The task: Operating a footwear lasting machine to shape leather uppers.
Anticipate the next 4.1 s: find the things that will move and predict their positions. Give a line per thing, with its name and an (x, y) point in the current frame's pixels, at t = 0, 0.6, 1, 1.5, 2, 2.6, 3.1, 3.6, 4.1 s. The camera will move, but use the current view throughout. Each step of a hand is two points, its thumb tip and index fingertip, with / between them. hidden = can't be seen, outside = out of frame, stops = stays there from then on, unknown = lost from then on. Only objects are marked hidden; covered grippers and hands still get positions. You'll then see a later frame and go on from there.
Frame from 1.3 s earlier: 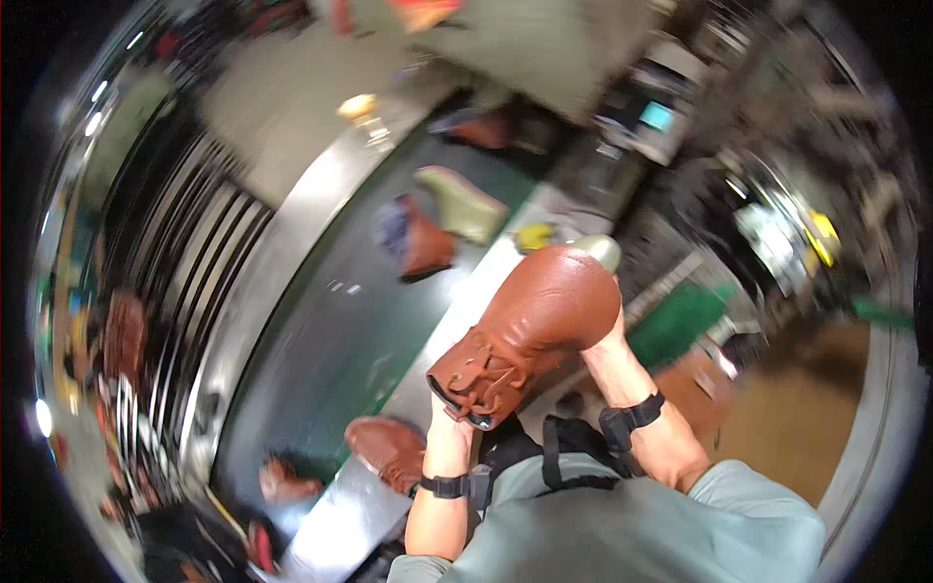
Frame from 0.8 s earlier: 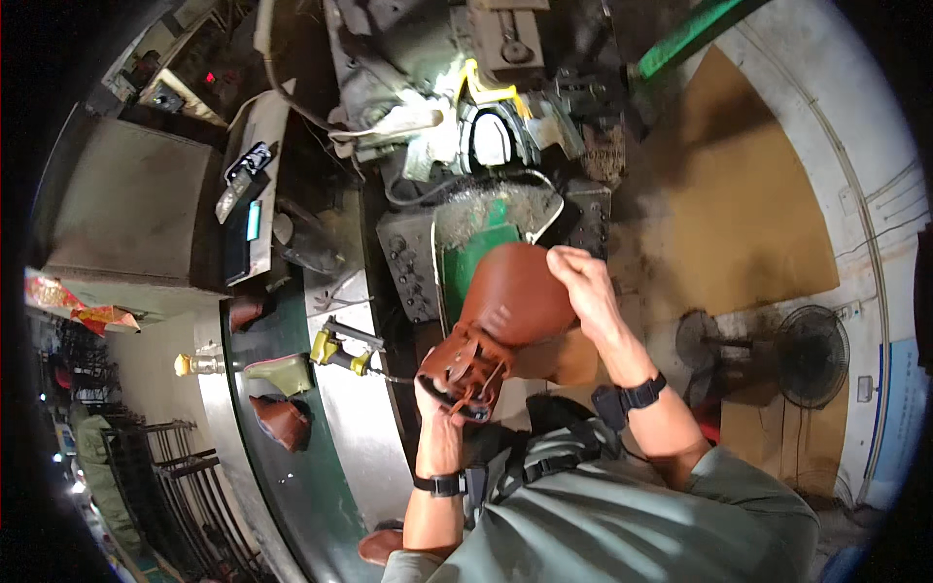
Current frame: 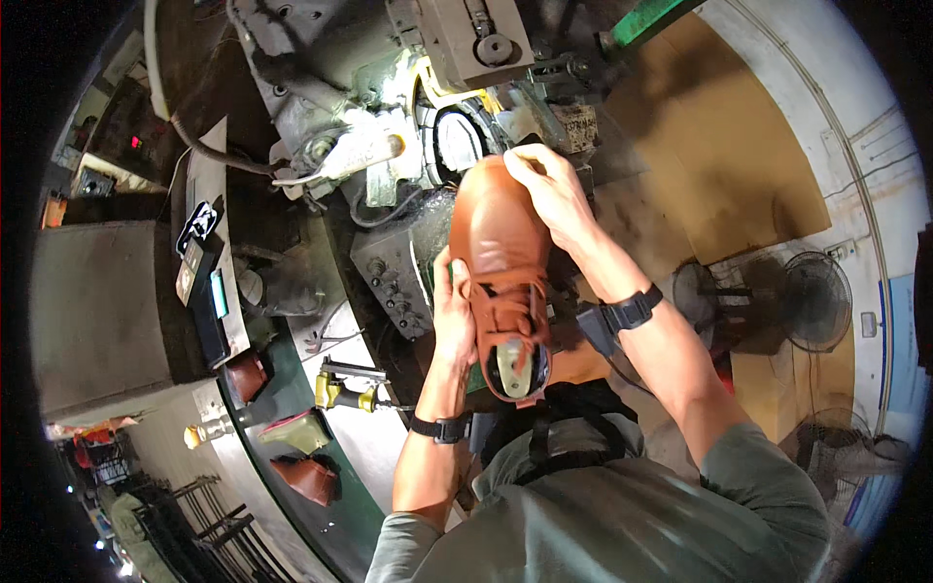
brown leather shoe upper on a last: (501, 270) (475, 180) (478, 176) (461, 193) (476, 184) (480, 187) (494, 184) (518, 156) (487, 160)
left hand: (465, 263)/(466, 244) (437, 183)/(440, 170) (440, 183)/(443, 175) (418, 206)/(445, 194) (429, 204)/(444, 203) (434, 204)/(449, 199) (446, 212)/(470, 197) (509, 242)/(451, 215) (515, 272)/(436, 245)
right hand: (511, 161)/(513, 179) (506, 154)/(492, 162) (504, 152)/(487, 160) (495, 196)/(494, 195) (510, 179)/(497, 182) (509, 178)/(496, 179) (522, 189)/(496, 186) (564, 212)/(569, 208) (553, 127)/(561, 106)

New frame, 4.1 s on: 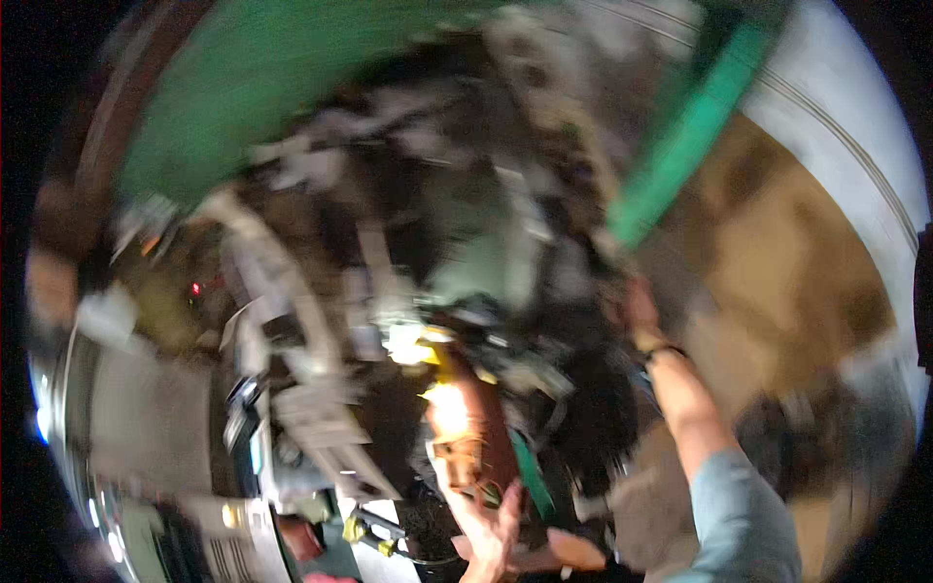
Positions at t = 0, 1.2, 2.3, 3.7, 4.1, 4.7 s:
brown leather shoe upper on a last: (464, 426) (484, 426) (486, 546) outside outside hidden
brown leather shoe upper: outside outside outside outside (517, 530) (533, 514)
pale green shoe last: (307, 557) (307, 557) (307, 557) outside outside outside
left hand: (521, 486)/(447, 457) (554, 445)/(489, 420) (459, 579)/(452, 541) outside (446, 548)/(462, 542) (476, 523)/(504, 511)
right hand: (616, 295)/(624, 269) (647, 369)/(639, 358) (494, 532)/(477, 506) (384, 567)/(379, 537) (559, 510)/(545, 491) (533, 423)/(534, 441)

